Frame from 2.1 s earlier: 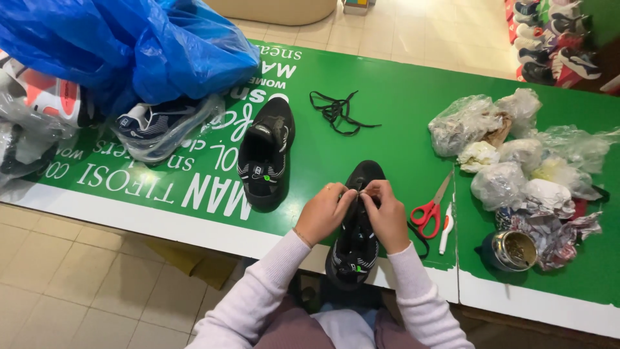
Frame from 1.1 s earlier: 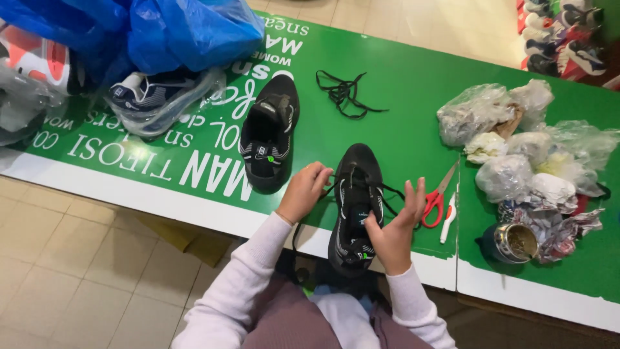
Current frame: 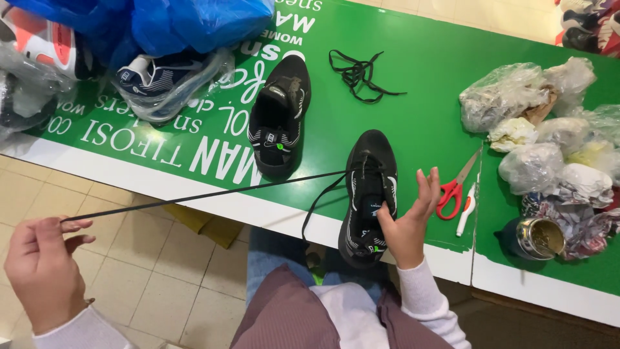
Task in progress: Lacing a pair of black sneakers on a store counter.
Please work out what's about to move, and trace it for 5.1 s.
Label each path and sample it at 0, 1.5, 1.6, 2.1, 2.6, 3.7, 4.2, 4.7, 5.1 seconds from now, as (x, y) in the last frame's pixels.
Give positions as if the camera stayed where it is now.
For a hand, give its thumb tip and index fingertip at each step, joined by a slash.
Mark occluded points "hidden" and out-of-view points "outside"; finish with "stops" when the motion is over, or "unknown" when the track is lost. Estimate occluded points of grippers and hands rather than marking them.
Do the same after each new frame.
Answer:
black sneaker: (369, 197) (374, 197) (379, 194) (385, 189) (388, 186) (384, 185) (385, 179) stops
black shoelace: (242, 188) (341, 212) (344, 216) (348, 200) (293, 208) (281, 208) (389, 170) (393, 165) (393, 164)
left hand: (51, 217)/(63, 221) (354, 186)/(350, 183) (357, 193)/(353, 190) (333, 200)/(332, 202) (82, 284)/(126, 290) (220, 298)/(235, 285) (391, 188)/(380, 192) (396, 180)/(385, 184) (397, 182)/(386, 186)
right hand: (384, 205)/(420, 173) (399, 202)/(399, 184) (403, 202)/(404, 183) (409, 204)/(411, 186) (413, 204)/(422, 183) (407, 201)/(415, 180) (412, 194)/(414, 179) (420, 192)/(421, 183) (419, 193)/(420, 185)

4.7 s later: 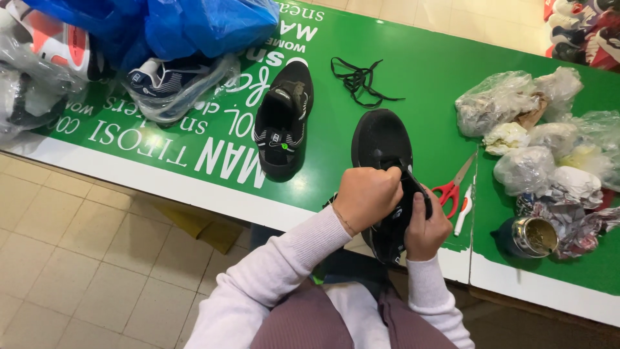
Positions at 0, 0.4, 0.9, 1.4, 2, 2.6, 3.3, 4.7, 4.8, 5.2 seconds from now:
black sneaker: (385, 179) (385, 181) (376, 181) (375, 180) (378, 181) (375, 185) (375, 185) (373, 204) stops
black shoelace: (392, 167) (392, 166) (376, 167) (370, 165) (373, 166) (375, 161) (374, 159) (332, 228) stops
left hand: (395, 181)/(384, 186) (396, 184)/(385, 188) (382, 183)/(371, 189) (377, 185)/(368, 186) (380, 184)/(370, 190) (383, 179)/(373, 183) (386, 179)/(375, 179) (375, 183)/(371, 183) stops
right hand: (418, 193)/(418, 185) (417, 195)/(418, 187) (395, 192)/(399, 182) (389, 196)/(389, 184) (393, 196)/(390, 186) (408, 186)/(409, 176) (407, 186)/(409, 177) (390, 196)/(388, 182) (390, 197)/(386, 182) (387, 198)/(383, 177)

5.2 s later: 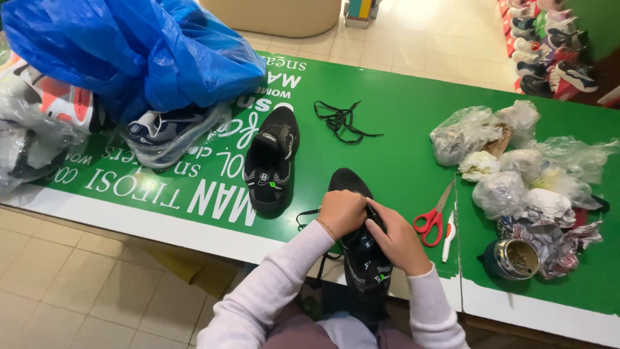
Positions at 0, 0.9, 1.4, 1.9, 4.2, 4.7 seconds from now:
black sneaker: (360, 231) (364, 238) (364, 235) (363, 231) (357, 198) (370, 199)
black shoelace: (323, 256) (308, 222) (313, 221) (361, 211) (426, 230) (374, 205)
left hand: (361, 211)/(356, 211) (364, 218)/(360, 218) (368, 217)/(363, 219) (357, 255)/(341, 210) (334, 216)/(331, 183) (347, 224)/(351, 193)
right hand: (372, 222)/(367, 203) (371, 234)/(375, 215) (378, 222)/(374, 219) (386, 215)/(383, 213) (541, 309)/(546, 294) (371, 212)/(373, 201)

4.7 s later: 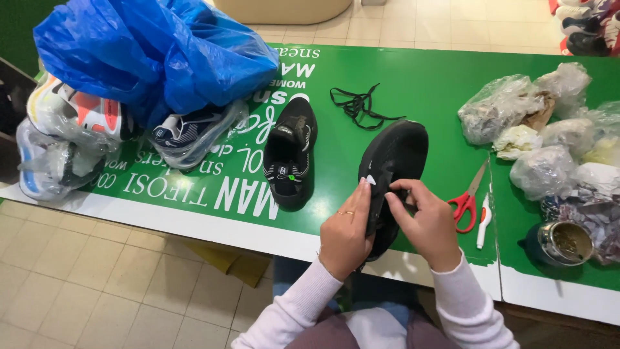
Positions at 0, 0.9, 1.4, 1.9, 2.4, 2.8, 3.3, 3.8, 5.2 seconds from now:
black sneaker: (389, 186) (373, 186) (386, 188) (388, 190) (385, 189) (387, 189) (386, 189) (388, 190) (383, 197)
black shoelace: (395, 192) (406, 222) (388, 199) (386, 200) (387, 199) (387, 199) (387, 200) (389, 200) (386, 215)
left hand: (366, 213)/(368, 181) (363, 214)/(366, 186) (367, 211)/(371, 192) (367, 211)/(367, 201) (370, 214)/(368, 211) (371, 216)/(373, 211) (369, 217)/(374, 211) (371, 218)/(375, 212) (376, 220)/(368, 226)
right hand: (392, 199)/(394, 188) (430, 214)/(418, 205) (397, 204)/(394, 199) (389, 203)/(390, 203) (388, 206)/(388, 204) (393, 204)/(390, 201) (389, 205)/(388, 202) (394, 206)/(394, 204) (384, 231)/(387, 220)

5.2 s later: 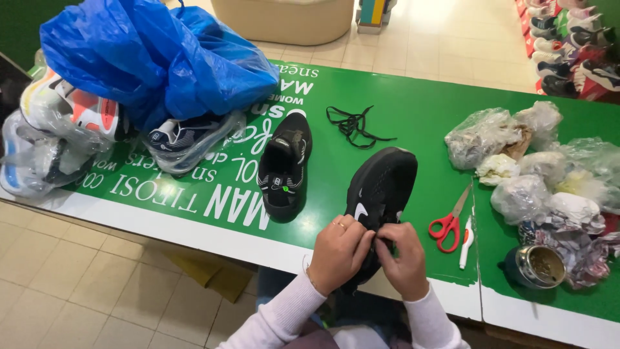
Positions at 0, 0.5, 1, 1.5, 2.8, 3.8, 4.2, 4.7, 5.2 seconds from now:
black sneaker: (378, 211) (367, 212) (368, 211) (362, 209) (366, 206) (368, 210) stops
black shoelace: (380, 229) (379, 216) (322, 231) (275, 242) (293, 227) (335, 248) (330, 235) (259, 235) (228, 237)
left hand: (371, 233)/(363, 238) (360, 234)/(355, 237) (253, 231)/(265, 245) (104, 261)/(118, 272) (357, 222)/(357, 214) (342, 226)/(340, 216) (335, 228)/(331, 237) (146, 261)/(166, 281) (14, 284)/outside
right hand: (376, 245)/(379, 234) (377, 245)/(398, 229) (382, 237)/(391, 220) (379, 242)/(411, 216) (371, 233)/(372, 218) (377, 240)/(376, 221) stops

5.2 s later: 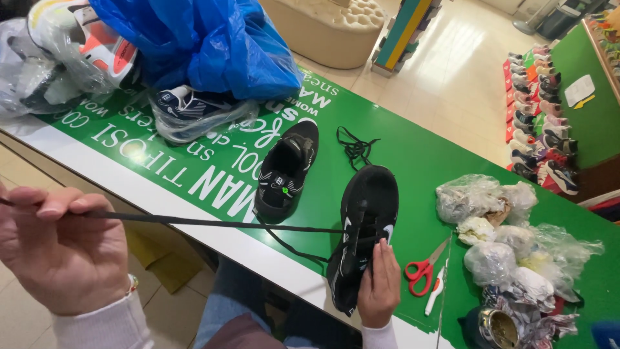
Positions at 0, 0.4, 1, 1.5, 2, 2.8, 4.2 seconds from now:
black shoelace: (242, 225) (339, 237) (364, 245) (368, 238) (369, 233) (372, 236) (400, 251)
left hand: (10, 213)/outside (319, 259)/(330, 258) (360, 254)/(354, 252) (361, 244)/(361, 242) (365, 240)/(365, 238) (368, 243)/(364, 243) (355, 251)/(352, 213)
right hand: (367, 267)/(376, 247) (362, 267)/(369, 248) (374, 263)/(384, 248) (390, 256)/(391, 247) (387, 255)/(386, 246) (379, 256)/(382, 248) (439, 270)/(441, 268)

